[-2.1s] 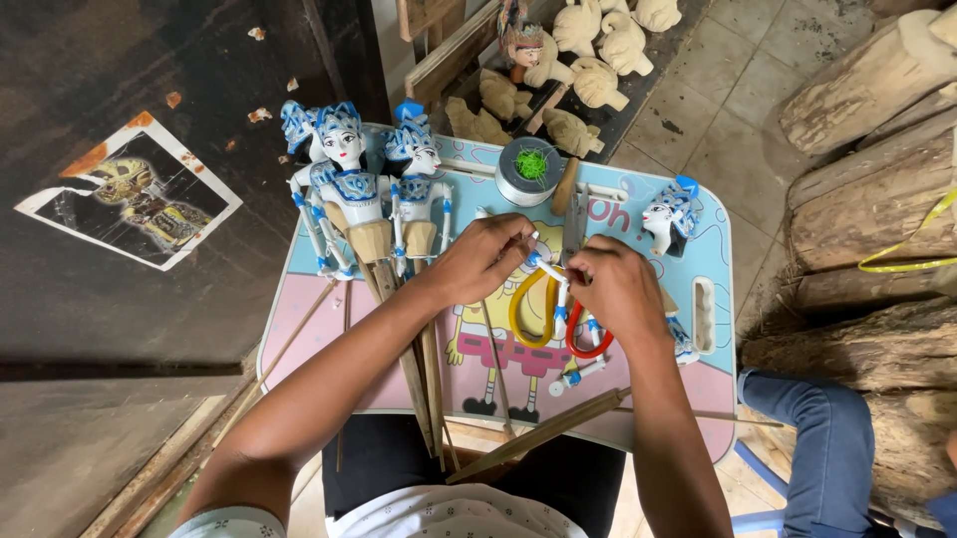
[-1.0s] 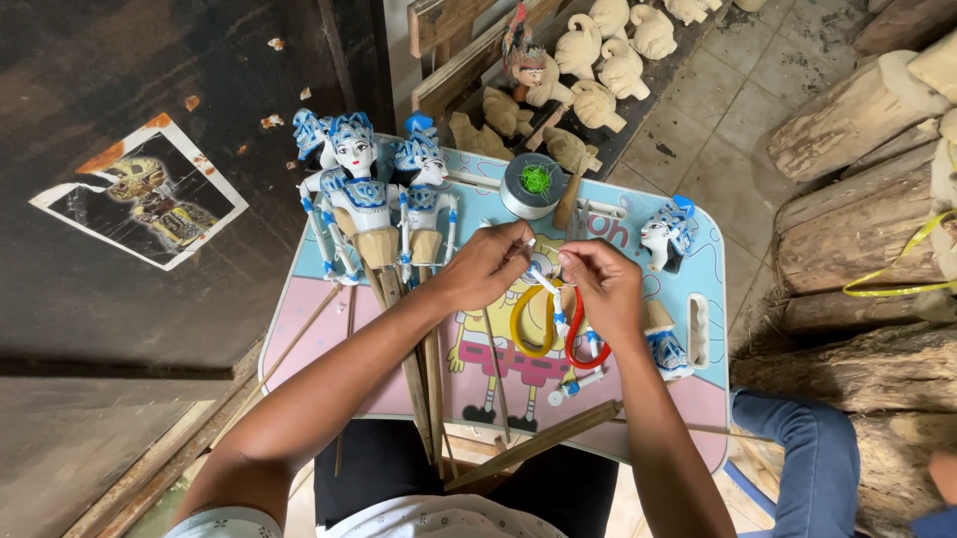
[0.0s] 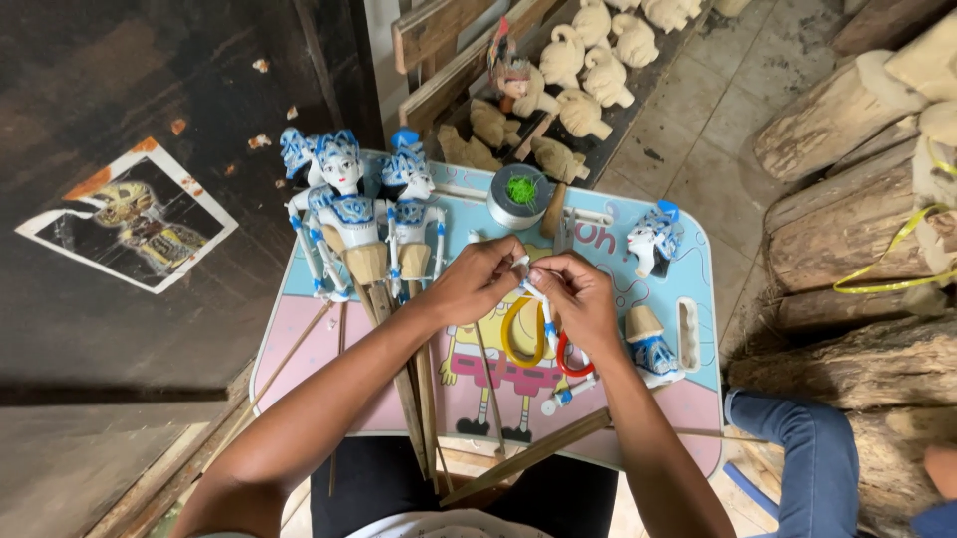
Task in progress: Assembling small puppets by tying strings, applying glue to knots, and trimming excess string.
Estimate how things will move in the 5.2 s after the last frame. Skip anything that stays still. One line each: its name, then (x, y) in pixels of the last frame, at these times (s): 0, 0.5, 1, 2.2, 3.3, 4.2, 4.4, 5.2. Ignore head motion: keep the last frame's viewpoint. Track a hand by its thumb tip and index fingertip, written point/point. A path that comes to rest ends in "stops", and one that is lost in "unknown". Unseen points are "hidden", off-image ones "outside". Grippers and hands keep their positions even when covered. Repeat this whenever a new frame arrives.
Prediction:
white and blue jointed puppet arm: (543, 302) (543, 307) (551, 311) (547, 318) (540, 314) (538, 308) (534, 323) (531, 336)
piece of white string: (525, 265) (524, 269) (529, 270) (532, 269) (524, 266) (559, 254) (565, 261) (529, 264)
left hand: (521, 275)/(516, 275) (525, 272)/(512, 273) (528, 283)/(521, 278) (530, 280)/(510, 286) (526, 274)/(508, 280) (515, 265)/(505, 274) (511, 278)/(502, 289) (509, 286)/(514, 277)
right hand: (534, 275)/(532, 271) (528, 278)/(524, 271) (541, 270)/(535, 269) (542, 268)/(536, 264) (525, 286)/(530, 279) (615, 240)/(598, 238) (625, 240)/(611, 238) (538, 259)/(534, 253)

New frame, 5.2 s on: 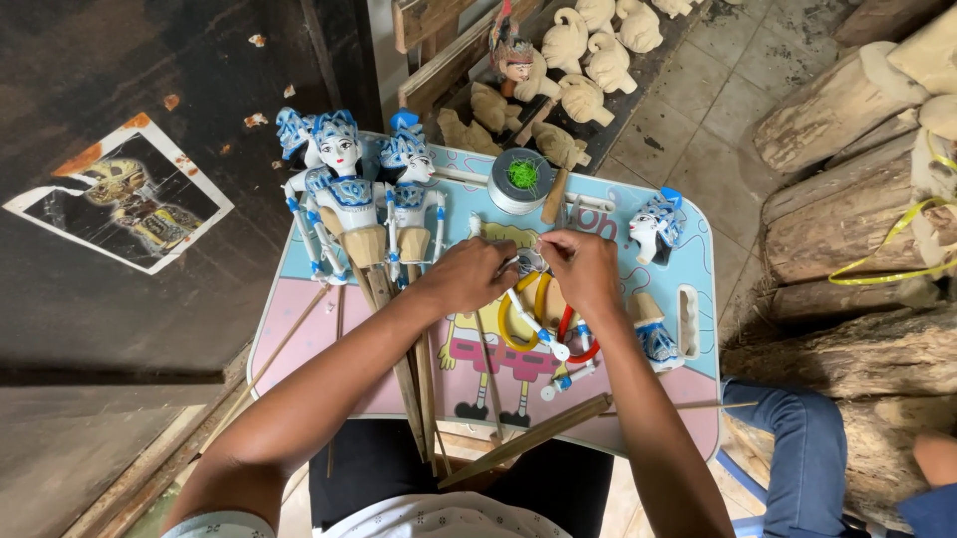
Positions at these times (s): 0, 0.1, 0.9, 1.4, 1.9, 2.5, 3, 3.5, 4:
left hand: (511, 271)/(516, 262) (511, 271)/(517, 264) (521, 270)/(521, 247) (533, 244)/(542, 242) (535, 240)/(536, 239) (534, 245)/(538, 244) (536, 246)/(542, 247) (531, 238)/(538, 233) (535, 250)/(546, 249)

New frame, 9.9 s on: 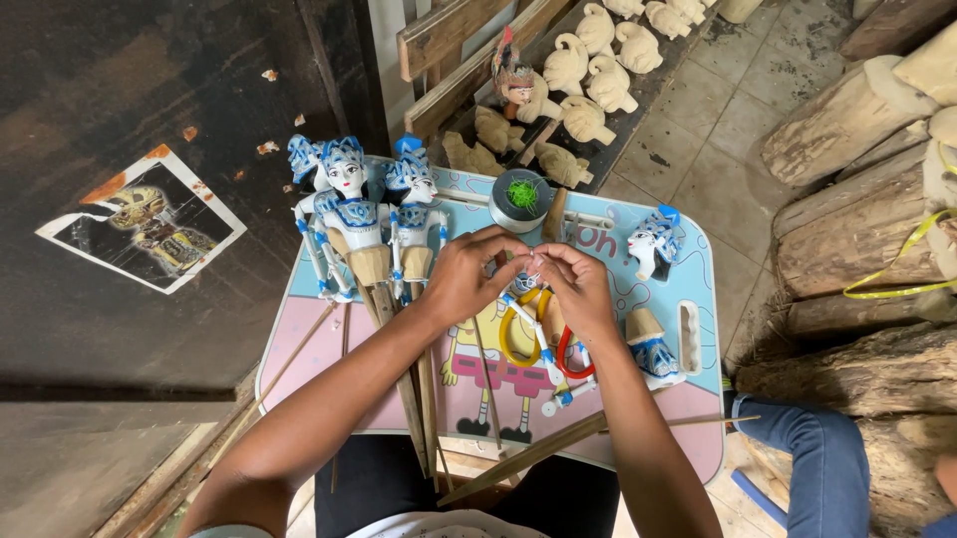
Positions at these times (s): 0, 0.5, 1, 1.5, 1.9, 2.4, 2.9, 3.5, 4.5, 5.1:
piece of white string: (532, 259) (529, 257) (529, 255) (529, 254) (533, 262) (525, 256) (532, 256) (528, 262) (500, 259) (524, 247)
left hand: (525, 260)/(528, 252) (522, 259)/(524, 256) (518, 256)/(522, 255) (518, 254)/(522, 252) (529, 264)/(541, 249) (517, 252)/(521, 254) (507, 282)/(518, 277) (516, 259)/(520, 260) (458, 212)/(464, 212) (517, 244)/(521, 244)
right hand: (534, 258)/(529, 252) (532, 261)/(527, 256) (532, 261)/(528, 254) (535, 257)/(530, 250) (533, 261)/(528, 257) (530, 260)/(525, 259) (541, 254)/(536, 252) (523, 271)/(533, 252) (514, 293)/(514, 284) (535, 259)/(528, 235)

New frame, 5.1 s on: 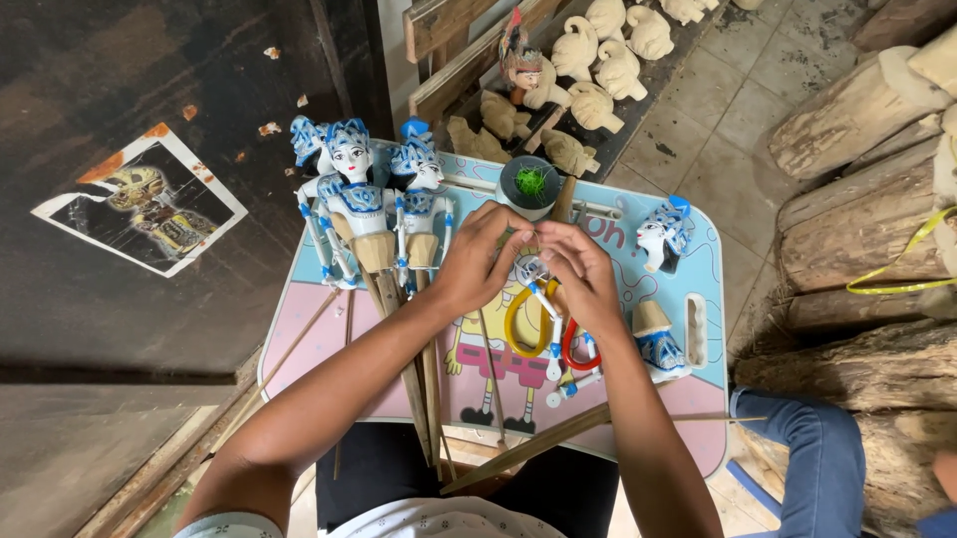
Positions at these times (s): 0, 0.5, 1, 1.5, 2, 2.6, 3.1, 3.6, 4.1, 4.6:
white and blue jointed puppet arm: (555, 317) (562, 318) (561, 318) (563, 319) (566, 303) (568, 295) (546, 304) (561, 289) (569, 281) (565, 266)
piece of white string: (534, 238) (540, 242) (534, 247) (527, 255) (539, 252) (544, 247) stops
left hand: (527, 234)/(531, 234) (529, 235)/(532, 235) (507, 210)/(517, 215) (515, 216)/(523, 224) (518, 261)/(533, 246) (528, 250)/(535, 258) (531, 242)/(524, 263) (533, 244)/(536, 248) (524, 233)/(527, 247) (534, 245)/(534, 254)
right hand: (545, 250)/(538, 225) (545, 246)/(541, 244) (564, 266)/(543, 247) (544, 290)/(541, 278) (552, 265)/(549, 260) (556, 256)/(553, 252) (555, 256)/(550, 257) (559, 249)/(555, 253) (571, 245)/(563, 251) (578, 244)/(570, 248)

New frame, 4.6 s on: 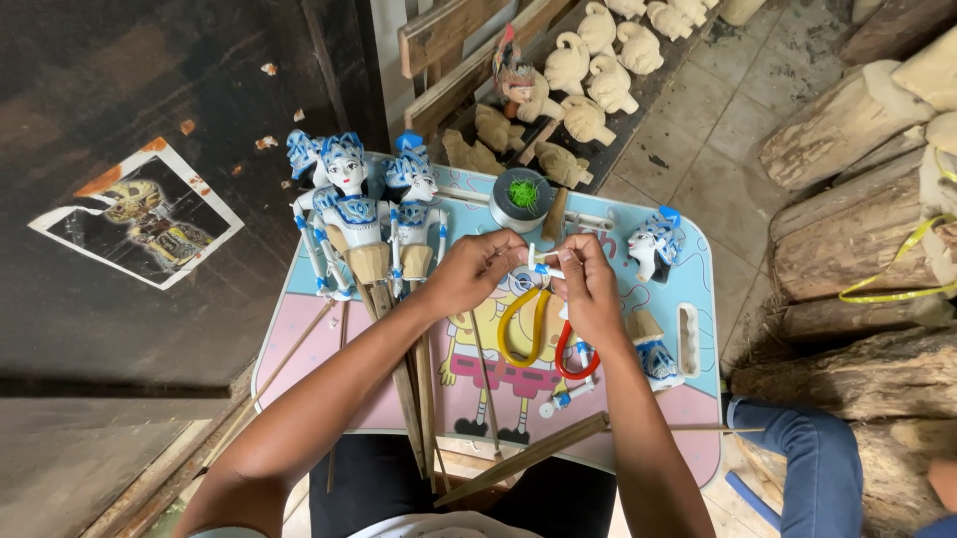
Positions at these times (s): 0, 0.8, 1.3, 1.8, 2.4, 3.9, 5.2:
white and blue jointed puppet arm: (556, 275) (548, 272) (547, 273) (558, 321) (554, 329) stops
piece of white string: (543, 256) (517, 253) (517, 256) (517, 254) (514, 258) hidden hidden
right hand: (569, 253)/(561, 257) (558, 256)/(550, 259) (555, 259)/(549, 261) (537, 268)/(536, 249) (534, 273)/(532, 266) (554, 271)/(559, 243) (531, 258)/(544, 228)

